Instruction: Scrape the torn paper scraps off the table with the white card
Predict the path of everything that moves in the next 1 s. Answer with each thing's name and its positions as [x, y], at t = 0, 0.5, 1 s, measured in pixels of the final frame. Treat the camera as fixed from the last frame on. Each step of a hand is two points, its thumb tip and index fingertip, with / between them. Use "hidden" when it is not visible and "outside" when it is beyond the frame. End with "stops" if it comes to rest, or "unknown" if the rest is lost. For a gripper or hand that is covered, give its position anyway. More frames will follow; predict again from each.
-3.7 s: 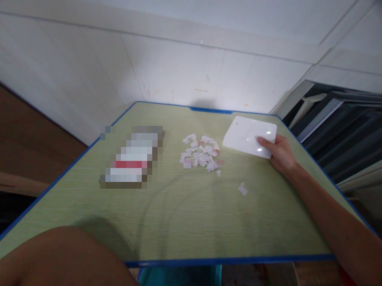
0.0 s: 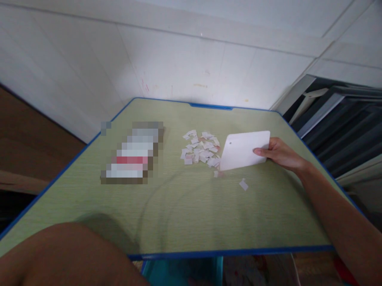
white plastic card: [245, 149] [235, 167] [242, 177]
small cream paper scrap: [216, 174] [207, 204] [207, 204]
brownish paper scrap: [222, 173] [213, 207] [214, 207]
left hand: [106, 253]/[124, 244] [140, 251]/[155, 240] [169, 256]/[182, 245]
right hand: [254, 152]/[249, 149] [247, 165]/[237, 157] [254, 170]/[245, 166]

